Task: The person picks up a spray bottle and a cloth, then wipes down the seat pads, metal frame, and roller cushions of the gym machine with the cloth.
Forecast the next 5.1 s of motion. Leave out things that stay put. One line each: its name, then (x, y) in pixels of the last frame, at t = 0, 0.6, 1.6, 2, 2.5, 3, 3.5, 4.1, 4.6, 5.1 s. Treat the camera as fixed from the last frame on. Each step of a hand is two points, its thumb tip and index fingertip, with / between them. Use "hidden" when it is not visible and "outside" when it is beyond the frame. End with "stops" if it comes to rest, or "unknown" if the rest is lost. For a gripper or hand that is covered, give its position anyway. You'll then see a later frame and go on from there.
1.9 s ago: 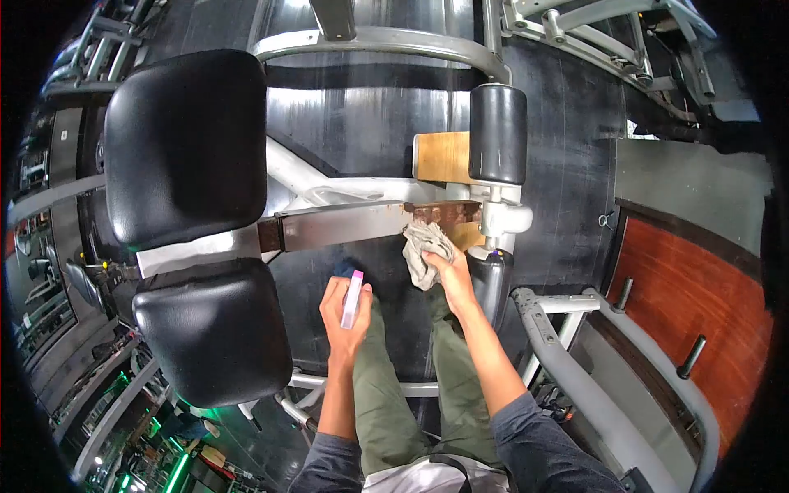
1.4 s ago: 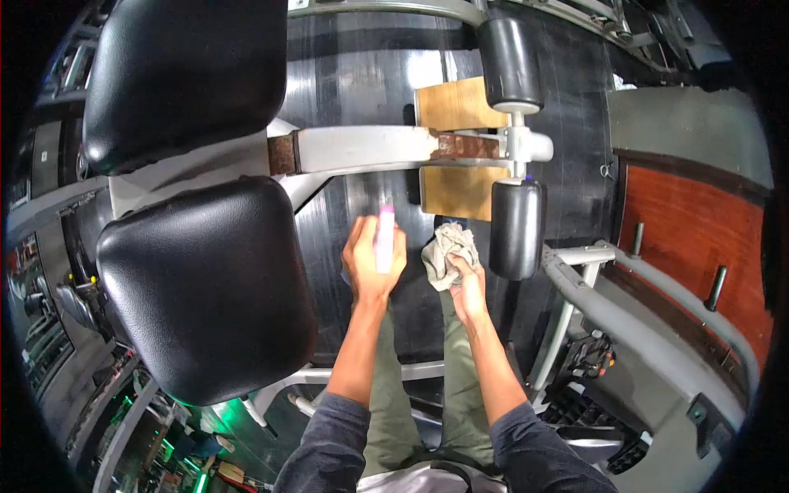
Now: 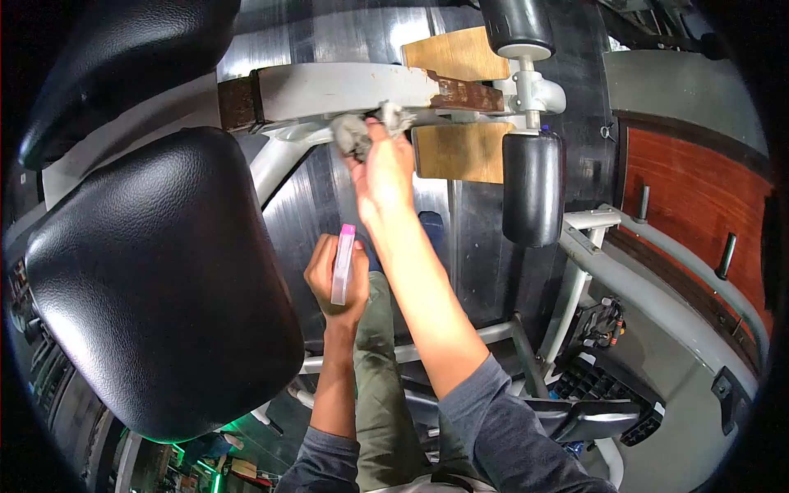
clear spray bottle with pink nozzle: (343, 265) (353, 266) (346, 309) (358, 284) (367, 251) (361, 237) (355, 258) (355, 261) (483, 244) (519, 226)
crumpled beige cloth: (366, 129) (392, 119) (390, 127) (405, 128) (436, 125) (421, 140) (356, 135) (363, 133) (556, 200) (585, 262)
left hand: (355, 241)/(351, 252) (369, 241)/(359, 254) (359, 281)/(357, 296) (374, 256)/(369, 276) (387, 224)/(380, 244) (380, 209)/(374, 226) (373, 231)/(366, 250) (372, 234)/(366, 250) (508, 240)/(495, 241) (547, 224)/(531, 226)
right hand: (369, 121)/(366, 113) (394, 110)/(390, 102) (401, 111)/(384, 102) (416, 113)/(401, 106) (444, 113)/(433, 106) (436, 137)/(421, 134) (367, 123)/(353, 114) (375, 120)/(361, 111) (564, 208)/(566, 188) (584, 278)/(597, 253)

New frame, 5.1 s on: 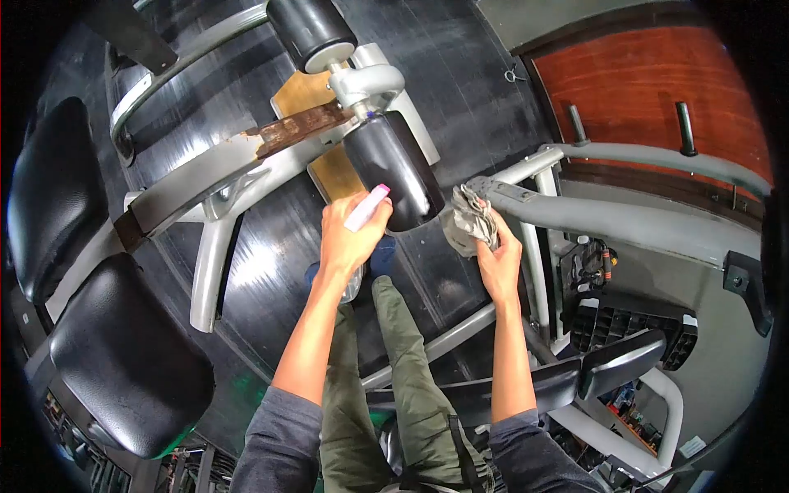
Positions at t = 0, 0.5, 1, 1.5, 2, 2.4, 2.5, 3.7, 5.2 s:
clear spray bottle with pink nozzle: (361, 219) (354, 214) (358, 215) (360, 204) (354, 200) (350, 193) (358, 189) (341, 200) (352, 198)
crumpled beige cloth: (471, 218) (465, 175) (383, 135) (403, 158) (421, 193) (429, 205) (435, 219) (429, 205) (409, 174)
left hand: (387, 204)/(380, 213) (378, 191)/(372, 210) (383, 201)/(373, 202) (379, 182)/(364, 190) (384, 182)/(362, 195) (383, 173)/(365, 188) (387, 169)/(368, 188) (367, 176)/(349, 186) (378, 181)/(360, 185)
right hand: (479, 235)/(482, 202) (477, 194)/(480, 154) (412, 156)/(386, 132) (426, 175)/(401, 149) (447, 211)/(421, 184) (448, 218)/(425, 194) (453, 232)/(431, 209) (448, 224)/(427, 197) (424, 188)/(406, 162)

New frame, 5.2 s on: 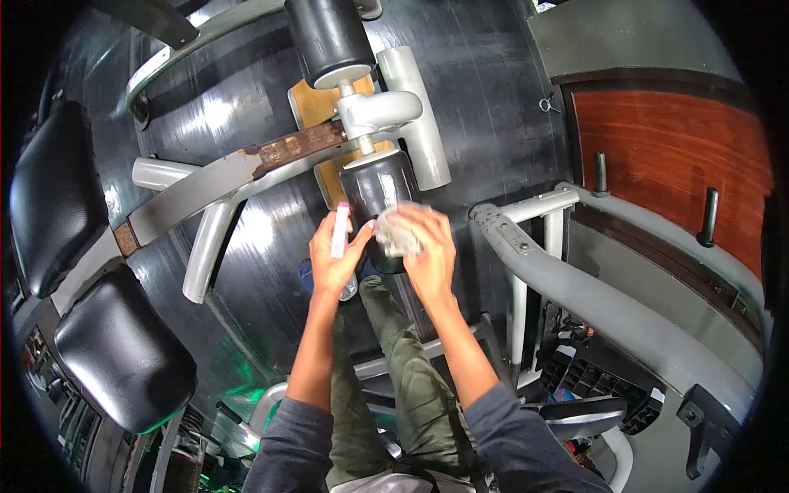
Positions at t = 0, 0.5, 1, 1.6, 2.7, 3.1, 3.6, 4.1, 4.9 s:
clear spray bottle with pink nozzle: (340, 238) (337, 236) (338, 229) (328, 239) (334, 245) (341, 243) (374, 232) stops
crumpled beige cloth: (398, 229) (410, 266) (413, 246) (403, 238) (391, 187) (427, 261) (419, 263) (398, 269) (400, 276)
left hand: (369, 226)/(350, 225) (368, 213)/(350, 217) (374, 220)/(347, 225) (361, 222)/(342, 221) (356, 224)/(345, 225) (374, 233)/(352, 238) (407, 241)/(381, 228) stops
right hand: (412, 243)/(397, 219) (425, 286)/(408, 261) (427, 265)/(413, 241) (418, 256)/(402, 231) (408, 204)/(396, 172) (432, 279)/(435, 252) (414, 266)/(428, 257) (390, 275)/(402, 266) (386, 281)/(406, 272)

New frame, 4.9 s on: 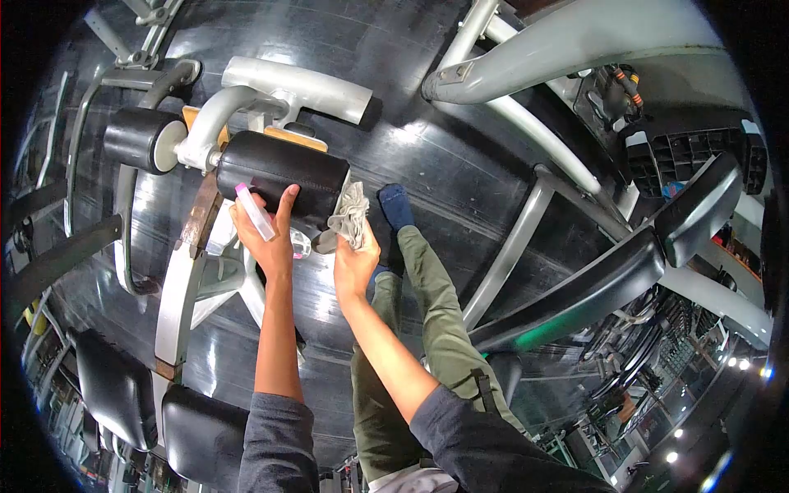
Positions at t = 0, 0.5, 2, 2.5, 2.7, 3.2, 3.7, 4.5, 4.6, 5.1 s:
clear spray bottle with pink nozzle: (259, 216) (260, 215) (188, 234) (175, 243) (170, 252) (174, 243) (178, 239) stops
crumpled beige cloth: (348, 216) (359, 185) (237, 160) (188, 144) (171, 148) (175, 169) (198, 155) (193, 143) (202, 126) (180, 159)
left hand: (295, 190)/(264, 205) (296, 189)/(264, 205) (171, 200)/(188, 199) (164, 213)/(177, 207) (157, 225)/(172, 221) (161, 223)/(176, 217) (169, 220)/(181, 218) stops
right hand: (339, 232)/(349, 208) (352, 192)/(360, 174) (240, 168)/(233, 147) (200, 146)/(184, 123) (189, 147)/(162, 140) (187, 166)/(168, 171) (218, 151)/(197, 161) (211, 143)/(199, 156) (219, 121)/(200, 137) (202, 153)/(174, 166)

